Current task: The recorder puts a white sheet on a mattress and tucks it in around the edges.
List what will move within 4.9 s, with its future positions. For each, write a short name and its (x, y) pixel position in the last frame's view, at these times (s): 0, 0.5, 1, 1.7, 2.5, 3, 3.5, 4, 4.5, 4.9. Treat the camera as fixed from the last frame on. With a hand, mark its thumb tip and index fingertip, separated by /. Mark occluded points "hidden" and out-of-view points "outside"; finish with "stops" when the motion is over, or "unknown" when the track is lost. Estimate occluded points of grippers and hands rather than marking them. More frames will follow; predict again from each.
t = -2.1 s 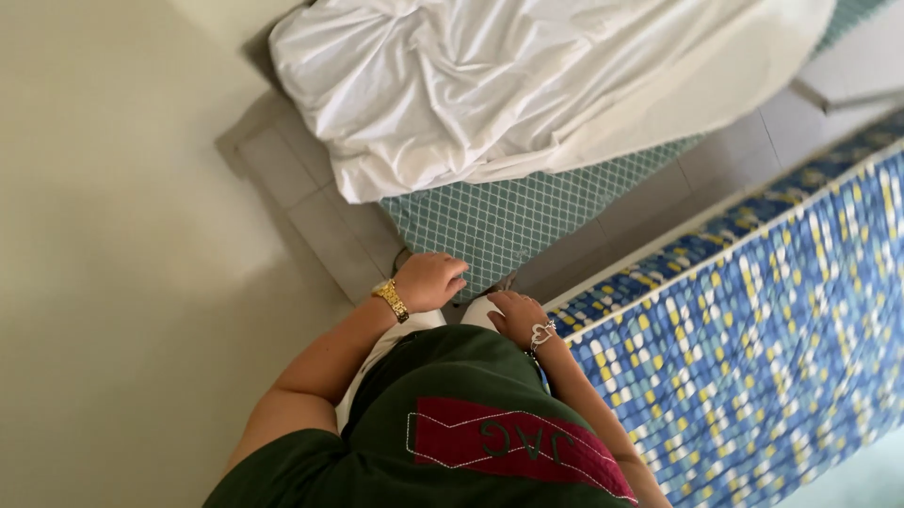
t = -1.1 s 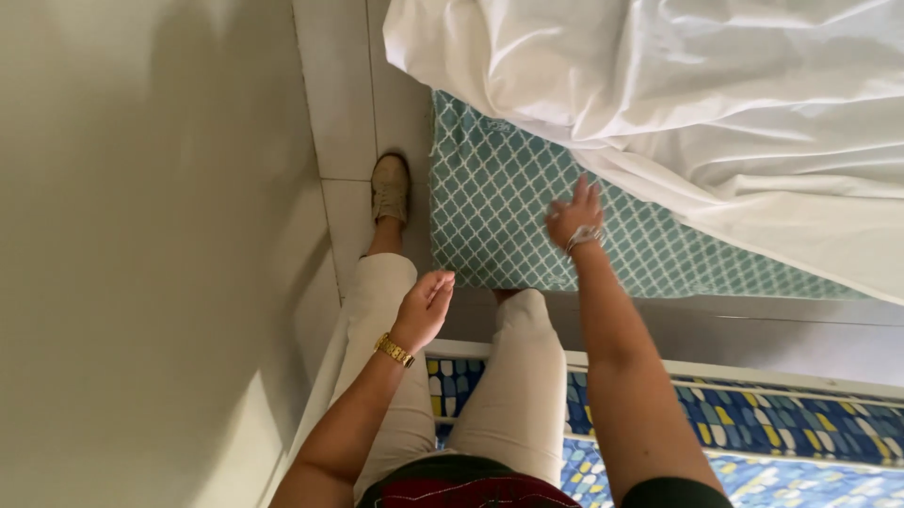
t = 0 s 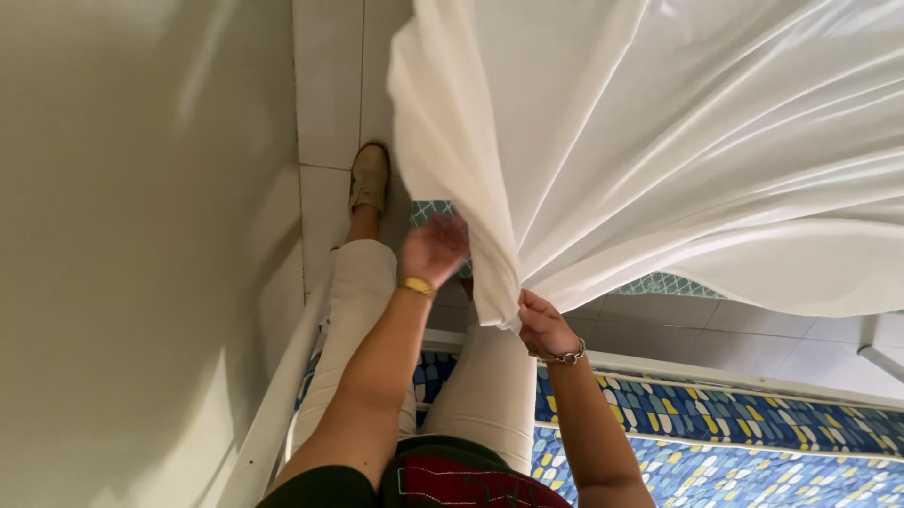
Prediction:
white bed sheet: (650, 134) (704, 131) (776, 144) outside (897, 64) outside outside outside outside outside
left hand: (434, 216)/(451, 216) (411, 180)/(421, 173) (478, 201)/(469, 200) (533, 201)/(528, 194) (499, 233)/(504, 207) (474, 144)/(493, 159) (432, 118)/(454, 125) (445, 182)/(437, 180) (444, 141)/(438, 154) (511, 66)/(495, 39)
right hand: (513, 306)/(506, 301) (512, 306)/(513, 304) (516, 346)/(517, 343) (616, 206)/(575, 202) (504, 270)/(516, 284) (447, 267)/(466, 281) (467, 300)/(484, 315) (545, 332)/(550, 326) (463, 171)/(454, 157) (392, 178)/(383, 167)

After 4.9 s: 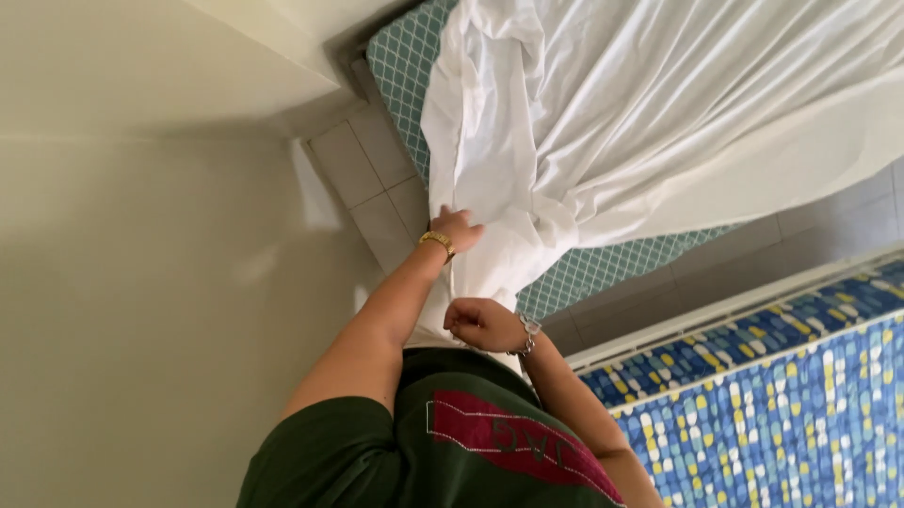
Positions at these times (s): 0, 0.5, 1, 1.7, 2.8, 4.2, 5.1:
white bed sheet: (643, 106) (625, 88) (602, 89) (527, 104) (495, 105) (648, 42) (657, 57)
left hand: (482, 230)/(468, 217) (376, 204)/(347, 203) (373, 184)/(359, 195) (368, 78)/(364, 79) (340, 69)/(365, 77) (465, 202)/(460, 191) (428, 257)/(427, 241)
right hand: (459, 328)/(454, 325) (459, 288)/(456, 273) (456, 229)/(459, 215) (536, 91)/(540, 88) (485, 70)/(500, 49) (480, 197)/(470, 204) (458, 260)/(461, 260)

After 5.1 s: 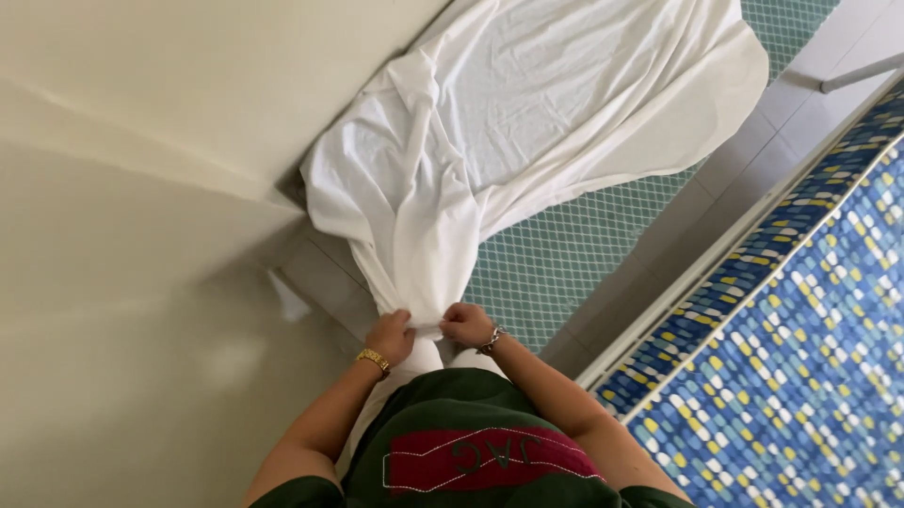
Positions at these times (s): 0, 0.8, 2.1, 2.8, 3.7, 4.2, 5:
white bed sheet: (530, 113) (523, 130) (538, 124) (558, 132) (547, 136) (562, 123) (537, 137)
left hand: (416, 332)/(410, 318) (444, 340)/(449, 346) (493, 324)/(529, 313) (520, 362)/(521, 338) (523, 369)/(519, 367) (549, 372)/(546, 372) (569, 365)/(569, 360)
right hand: (443, 325)/(447, 324) (472, 339)/(462, 328) (540, 330)/(527, 314) (611, 329)/(599, 320) (568, 378)/(570, 373) (637, 321)/(620, 312) (640, 309)/(627, 304)

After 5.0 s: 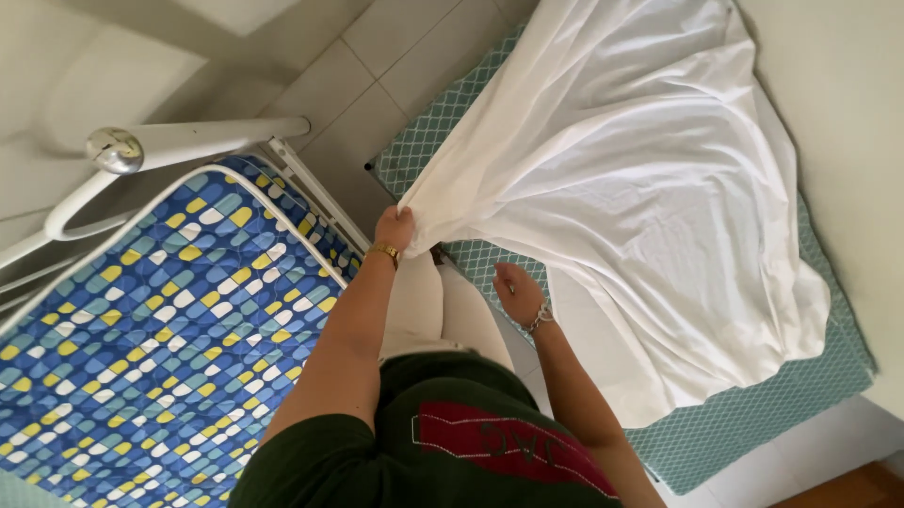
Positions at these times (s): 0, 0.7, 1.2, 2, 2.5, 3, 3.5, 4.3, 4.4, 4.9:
white bed sheet: (643, 205) (580, 181) (572, 185) (574, 201) (596, 197) (635, 223) stops
left hand: (407, 207)/(406, 211) (352, 183)/(357, 194) (383, 173)/(388, 179) (416, 217)/(413, 201) (420, 245)/(419, 243) (435, 281)/(430, 277) (501, 297)/(558, 270) (484, 343)/(526, 338) (497, 354)/(537, 349) (556, 414)/(594, 412)
right hand: (496, 280)/(497, 269) (459, 194)/(457, 176) (442, 190)/(441, 170) (475, 232)/(470, 220) (507, 312)/(511, 301) (490, 313)/(503, 283) (513, 303)/(568, 275) (476, 358)/(510, 346) (489, 367)/(523, 356) (555, 425)/(579, 415)

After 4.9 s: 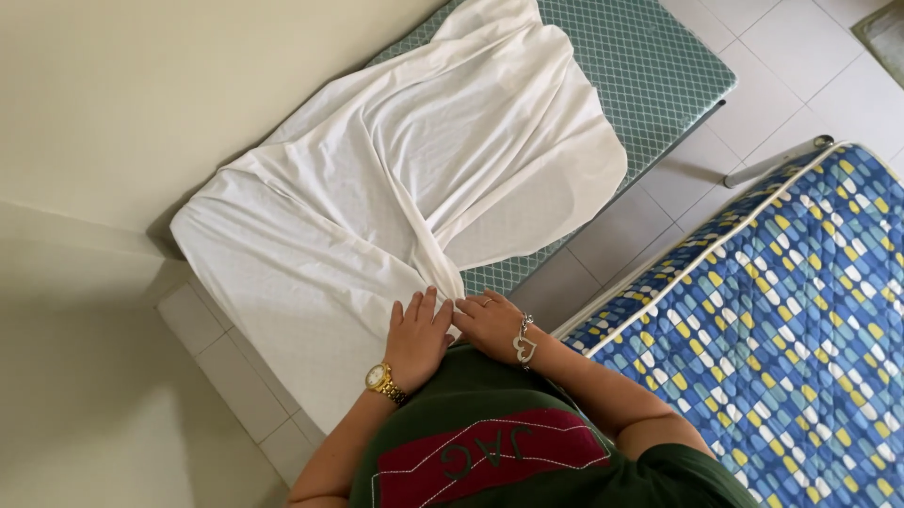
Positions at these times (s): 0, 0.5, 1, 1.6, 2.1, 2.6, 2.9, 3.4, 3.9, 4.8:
left hand: (447, 339)/(445, 302) (450, 337)/(450, 311) (462, 334)/(467, 297) (549, 250)/(551, 227) (553, 239)/(551, 232) (572, 240)/(579, 227) (602, 211)/(607, 199) (665, 172)/(672, 155) (682, 148)/(685, 133) (739, 102)/(743, 86)
right hand: (466, 335)/(453, 314) (472, 334)/(454, 303) (483, 333)/(467, 292) (570, 252)/(555, 221) (567, 242)/(557, 220) (585, 240)/(581, 219) (618, 208)/(615, 192) (678, 164)/(674, 151) (695, 151)/(689, 130) (757, 87)/(749, 74)

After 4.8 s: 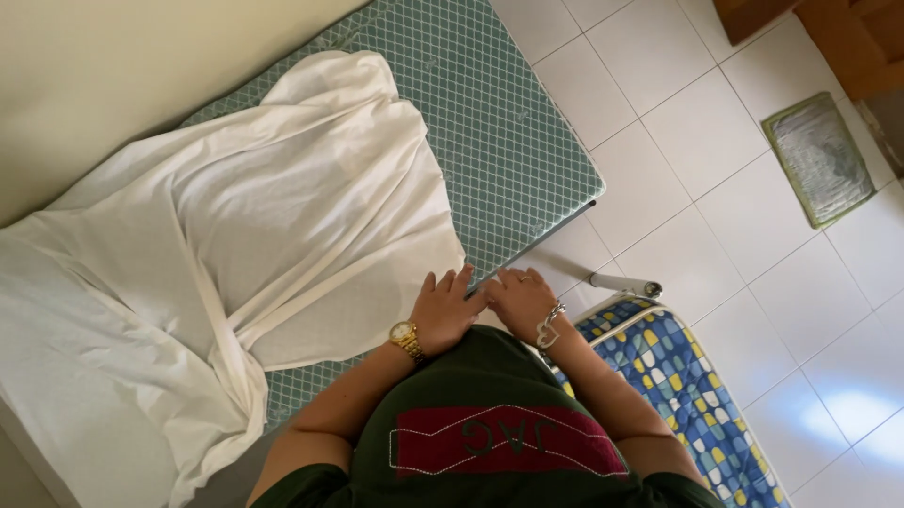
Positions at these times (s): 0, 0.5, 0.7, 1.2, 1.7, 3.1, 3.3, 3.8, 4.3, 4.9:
left hand: (472, 320)/(483, 299) (500, 294)/(501, 275) (500, 295)/(505, 276) (516, 262)/(519, 249) (631, 214)/(638, 194) (699, 130)/(693, 119) (720, 134)/(711, 123) (647, 201)/(635, 199) (538, 239)/(528, 240) (473, 250)/(469, 257)
right hand: (491, 308)/(487, 289) (504, 285)/(504, 272) (509, 286)/(509, 271) (525, 257)/(525, 243) (649, 211)/(641, 194) (717, 121)/(704, 109) (742, 115)/(729, 108) (682, 147)/(664, 149) (630, 169)/(613, 173) (593, 137)/(580, 140)

